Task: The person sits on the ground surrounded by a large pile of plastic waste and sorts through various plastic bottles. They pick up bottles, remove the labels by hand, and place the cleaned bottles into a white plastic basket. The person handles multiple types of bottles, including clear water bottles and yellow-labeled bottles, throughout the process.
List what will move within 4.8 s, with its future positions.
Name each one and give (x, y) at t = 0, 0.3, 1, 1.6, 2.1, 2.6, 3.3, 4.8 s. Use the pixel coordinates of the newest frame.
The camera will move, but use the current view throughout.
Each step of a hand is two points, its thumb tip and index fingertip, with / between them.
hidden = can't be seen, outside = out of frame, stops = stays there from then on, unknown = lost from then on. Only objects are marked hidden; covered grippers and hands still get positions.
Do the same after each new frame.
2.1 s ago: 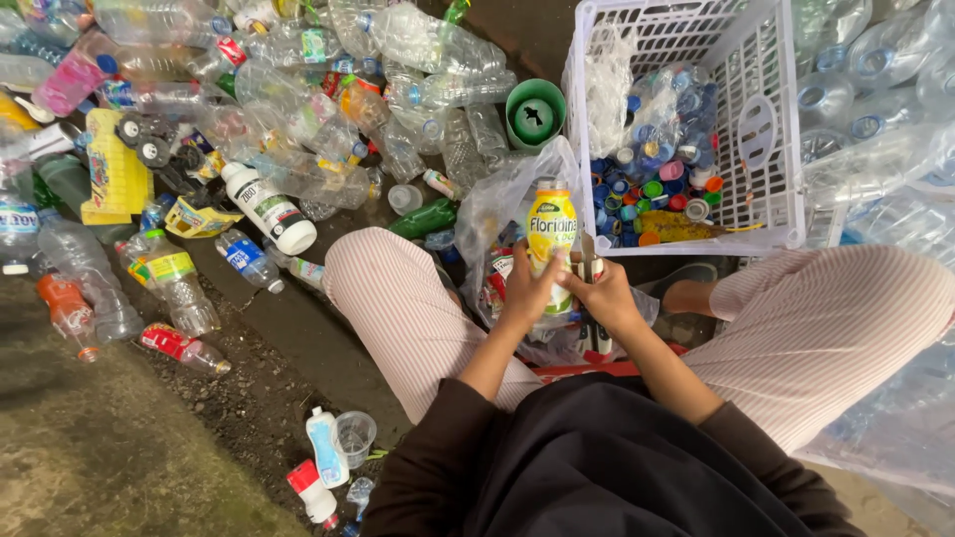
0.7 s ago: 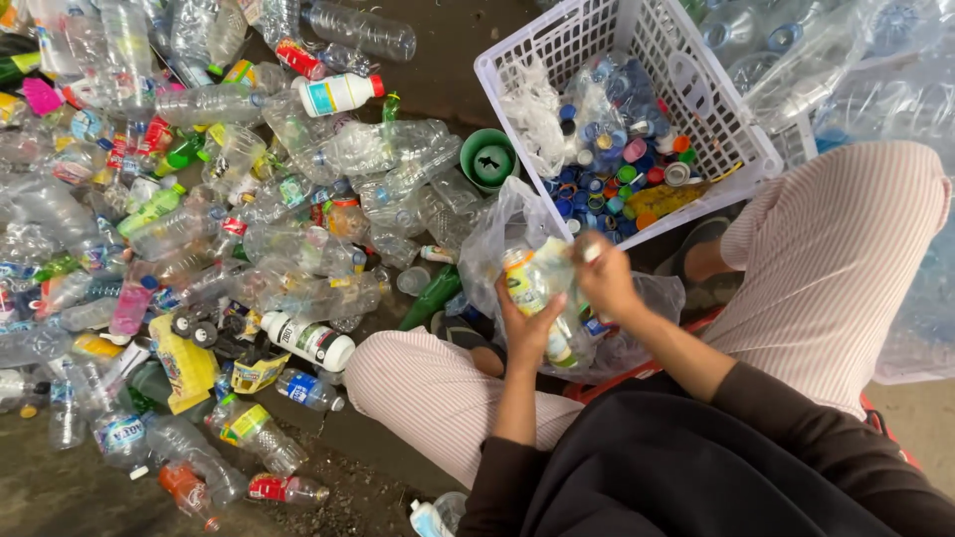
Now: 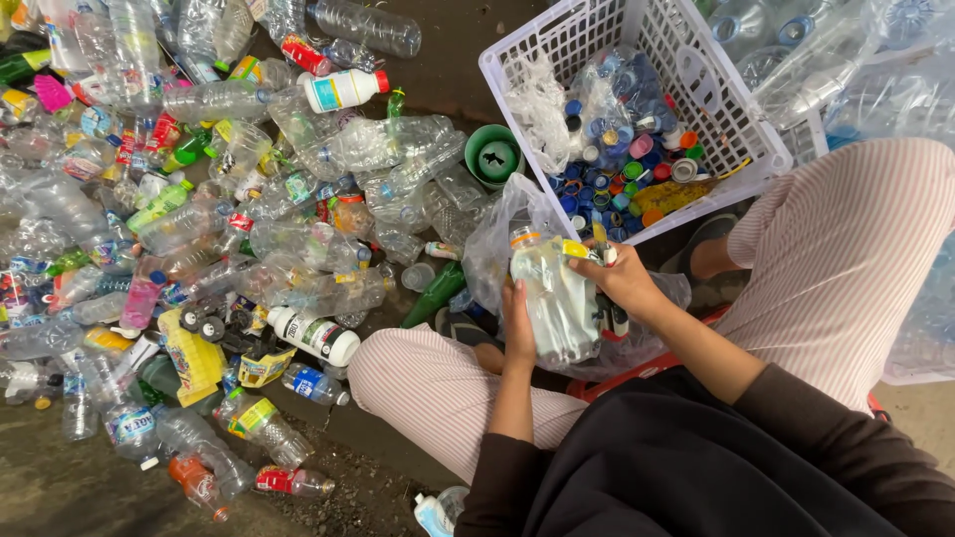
clear plastic juice bottle: (543, 295) (546, 299) (465, 307) (484, 277) (483, 293) (459, 300) (423, 320) (536, 307)
yellow Floridina label: (558, 295) (559, 283) (576, 257) (553, 300) (535, 290) (501, 270) stops
red and white utility knife: (609, 283) (600, 294) (626, 261) (602, 319) (577, 337) (561, 305) (570, 309) (591, 269)
orange bottle neck ring: (525, 239) (532, 242) (412, 288) hidden hidden hidden (372, 288) (536, 246)
left hand: (518, 279)/(519, 272) (547, 283)/(530, 261) (451, 287)/(455, 290) (438, 267)/(462, 263) (441, 284)/(464, 278) (414, 287)/(439, 283) (387, 306)/(408, 310) (547, 286)/(531, 251)
right hand: (567, 265)/(574, 258) (561, 287)/(559, 268) (595, 272)/(604, 256) (581, 327)/(590, 304) (562, 312)/(580, 305) (550, 306)/(569, 294) (542, 264)/(543, 260) (583, 270)/(595, 262)

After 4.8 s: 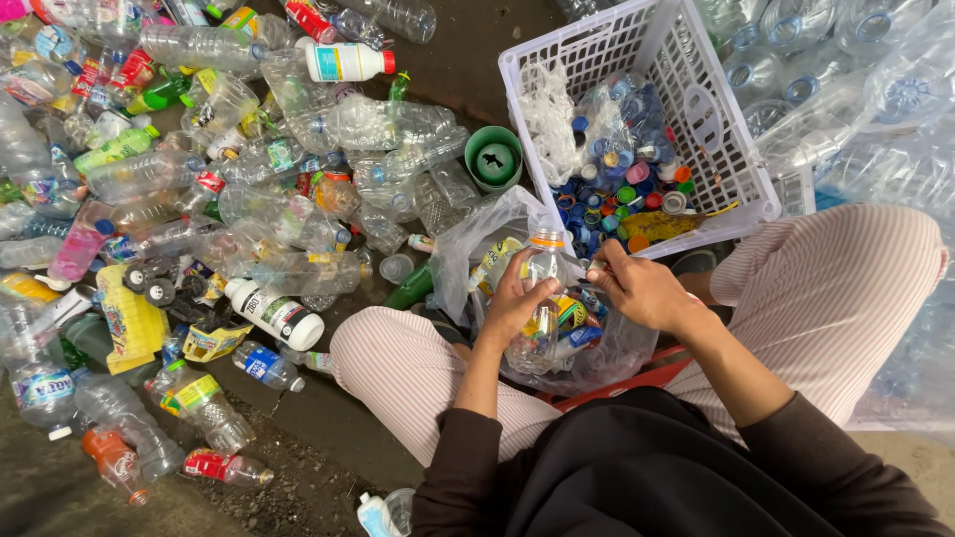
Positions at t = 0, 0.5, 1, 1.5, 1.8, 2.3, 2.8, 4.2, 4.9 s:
clear plastic juice bottle: (539, 301) (540, 301) (549, 304) (548, 295) (554, 307) (554, 298) (552, 290) (578, 265) (570, 304)
red and white utility knife: (600, 272) (606, 268) (621, 289) (604, 273) (663, 299) (642, 318) (646, 291) (645, 253) (669, 225)
orange bottle neck ring: (548, 242) (554, 245) (552, 243) (556, 248) (562, 252) (560, 247) (559, 237) (599, 234) hidden
left hand: (554, 282)/(540, 246) (561, 286)/(542, 245) (572, 298)/(545, 246) (569, 305)/(545, 250) (575, 310)/(554, 263) (577, 299)/(542, 260) (567, 295)/(538, 252) (581, 292)/(569, 237) (596, 286)/(585, 256)
right hand: (594, 271)/(603, 265) (602, 270)/(612, 265) (582, 272)/(599, 271) (603, 268)/(613, 268) (587, 275)/(607, 267) (573, 280)/(599, 276) (580, 266)/(605, 257) (613, 246)/(610, 219) (644, 207)/(655, 200)

